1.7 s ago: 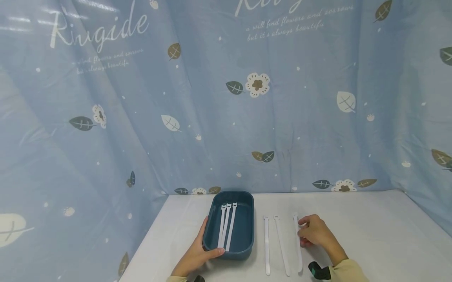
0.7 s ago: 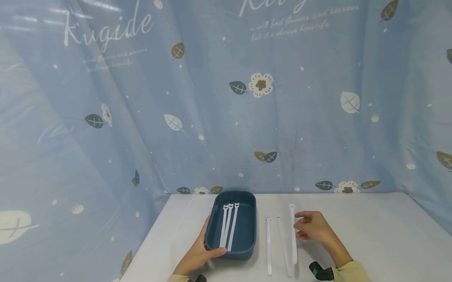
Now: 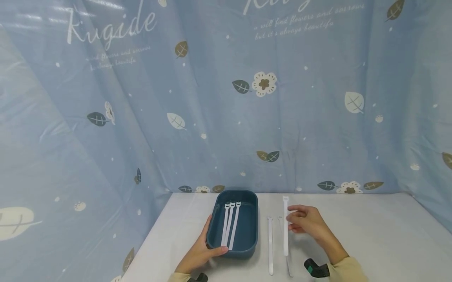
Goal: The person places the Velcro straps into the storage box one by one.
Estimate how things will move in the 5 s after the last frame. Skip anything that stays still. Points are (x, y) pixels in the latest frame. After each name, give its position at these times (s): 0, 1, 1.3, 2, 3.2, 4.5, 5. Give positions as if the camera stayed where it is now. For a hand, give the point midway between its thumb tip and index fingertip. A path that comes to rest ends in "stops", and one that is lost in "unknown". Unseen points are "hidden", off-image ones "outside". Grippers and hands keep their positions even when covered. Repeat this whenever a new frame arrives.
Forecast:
white Velcro strap: (286, 226) (265, 214) (259, 212) (247, 209) (230, 212) (225, 214) (224, 215)
right hand: (287, 216) (267, 205) (261, 203) (248, 201) (231, 205) (226, 208) (226, 209)

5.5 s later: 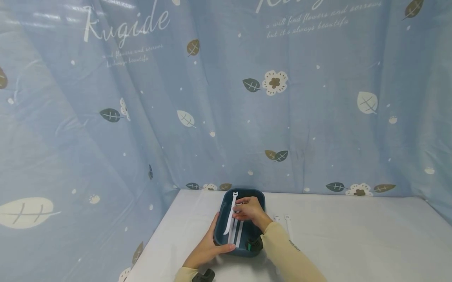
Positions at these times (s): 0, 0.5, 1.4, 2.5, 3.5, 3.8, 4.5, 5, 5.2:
white Velcro strap: (231, 213) (230, 214) (231, 223) stops
right hand: (233, 208) (232, 208) (232, 210) (245, 197) (276, 202) (282, 205) (289, 215) (292, 221) (291, 223)

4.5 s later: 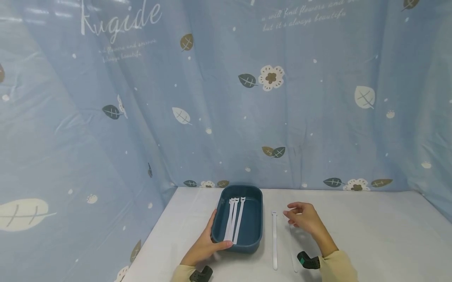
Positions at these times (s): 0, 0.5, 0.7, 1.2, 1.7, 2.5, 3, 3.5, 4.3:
white Velcro strap: (290, 241) (290, 241) (290, 241) (290, 241) (291, 241) (292, 239) (294, 238) (295, 240) (300, 243)
right hand: (286, 212) (289, 218) (288, 220) (287, 226) (286, 229) (289, 227) (291, 225) (292, 227) (295, 228)

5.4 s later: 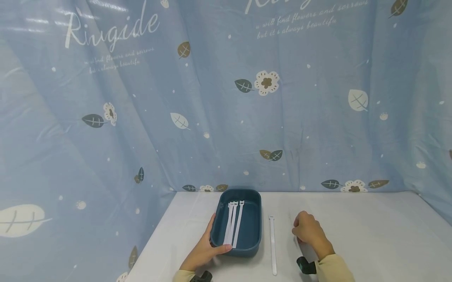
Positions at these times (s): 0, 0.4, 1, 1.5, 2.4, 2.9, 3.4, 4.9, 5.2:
white Velcro strap: (297, 242) (293, 239) (284, 232) (276, 225) (267, 214) (263, 211) (260, 209) (252, 210) (252, 211)
right hand: (295, 233) (293, 226) (285, 221) (277, 216) (268, 206) (266, 204) (262, 203) (254, 204) (253, 204)

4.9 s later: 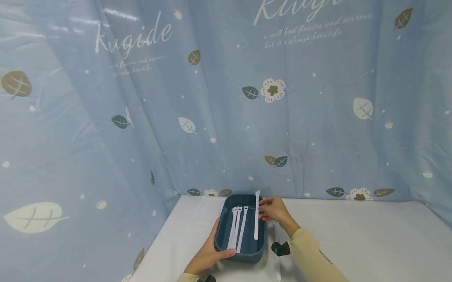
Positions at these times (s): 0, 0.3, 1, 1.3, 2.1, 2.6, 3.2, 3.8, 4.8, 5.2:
white Velcro strap: (256, 215) (256, 215) (255, 216) (255, 216) (250, 221) (250, 222) (249, 222) (249, 230) stops
right hand: (258, 208) (257, 209) (257, 210) (256, 210) (251, 215) (251, 216) (251, 216) (250, 215) (273, 208) (278, 214)

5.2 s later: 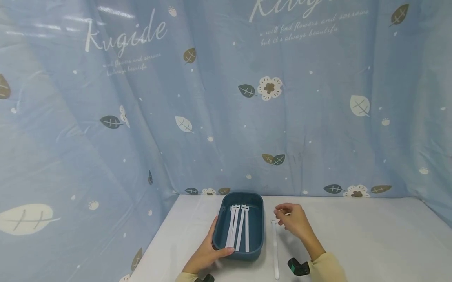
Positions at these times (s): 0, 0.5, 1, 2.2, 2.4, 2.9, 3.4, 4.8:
right hand: (275, 212) (276, 221) (277, 228) (277, 232) stops

